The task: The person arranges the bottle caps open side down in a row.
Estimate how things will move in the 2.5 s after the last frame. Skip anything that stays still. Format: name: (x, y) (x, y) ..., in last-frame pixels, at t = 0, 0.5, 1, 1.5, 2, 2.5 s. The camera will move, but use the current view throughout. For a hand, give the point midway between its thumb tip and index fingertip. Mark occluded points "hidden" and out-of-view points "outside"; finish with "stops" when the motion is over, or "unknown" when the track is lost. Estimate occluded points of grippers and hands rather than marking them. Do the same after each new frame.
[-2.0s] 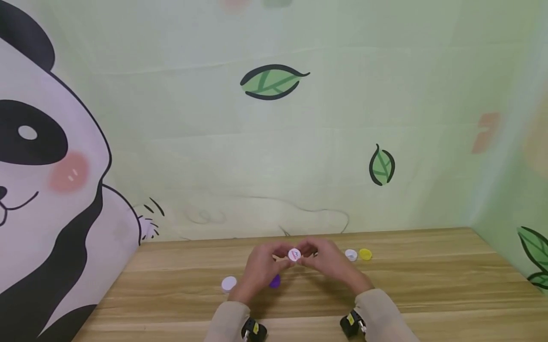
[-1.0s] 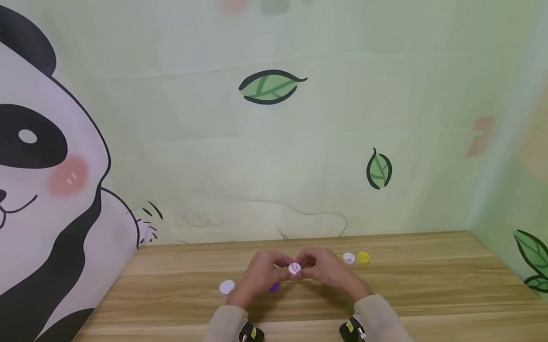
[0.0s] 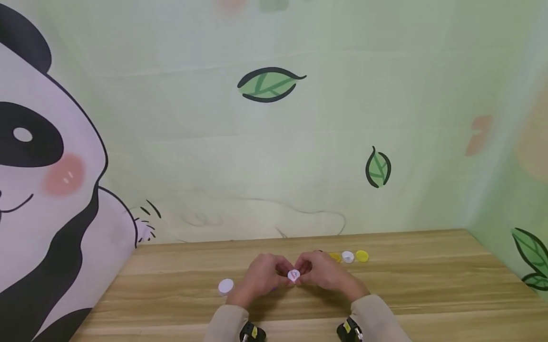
left hand: (290, 270) (289, 271) (294, 264) (296, 252) (303, 249) (308, 248)
right hand: (291, 270) (292, 271) (295, 265) (307, 251) (311, 246) (313, 247)

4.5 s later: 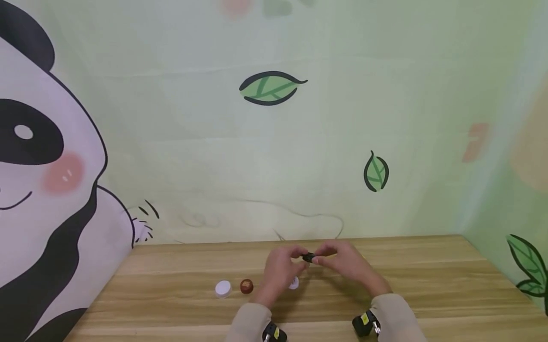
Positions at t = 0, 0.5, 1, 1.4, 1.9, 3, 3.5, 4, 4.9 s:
black bottle cap: (309, 257) (311, 260) (313, 260) (313, 261) (315, 266) (313, 274) (313, 276) (313, 277) (315, 281)
left hand: (302, 253) (305, 254) (307, 252) (309, 255) (310, 261) (308, 267) stops
right hand: (307, 251) (310, 253) (311, 249) (312, 252) (312, 259) (310, 268) (310, 270) (310, 271) (310, 266)

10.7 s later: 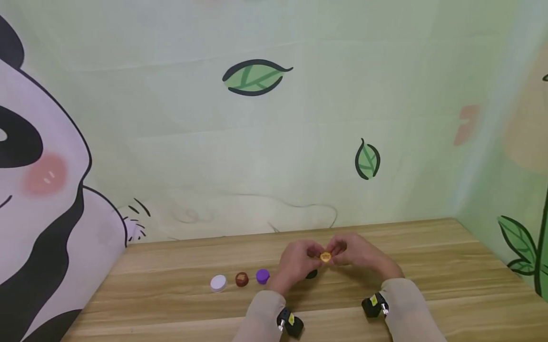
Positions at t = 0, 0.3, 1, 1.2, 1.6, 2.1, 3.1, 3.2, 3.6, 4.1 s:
left hand: (317, 252) (318, 255) (318, 258) (318, 259) (318, 260) (320, 256) (325, 238) (325, 237) (329, 237) (330, 241)
right hand: (321, 252) (322, 255) (321, 258) (322, 259) (323, 259) (324, 254) (334, 234) (334, 233) (335, 236) (333, 243)

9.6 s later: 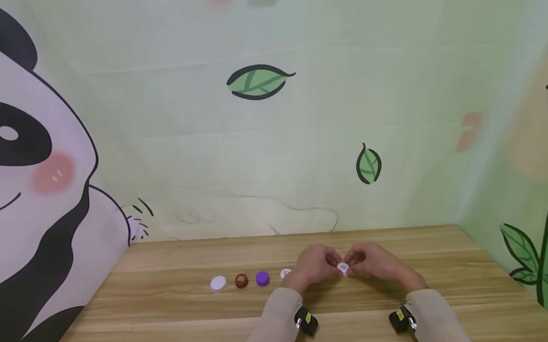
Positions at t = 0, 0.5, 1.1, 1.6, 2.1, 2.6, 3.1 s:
left hand: (333, 261) (338, 247) (340, 244) stops
right hand: (337, 261) (345, 241) (345, 245) (346, 247) (344, 242) (343, 245) (344, 239)

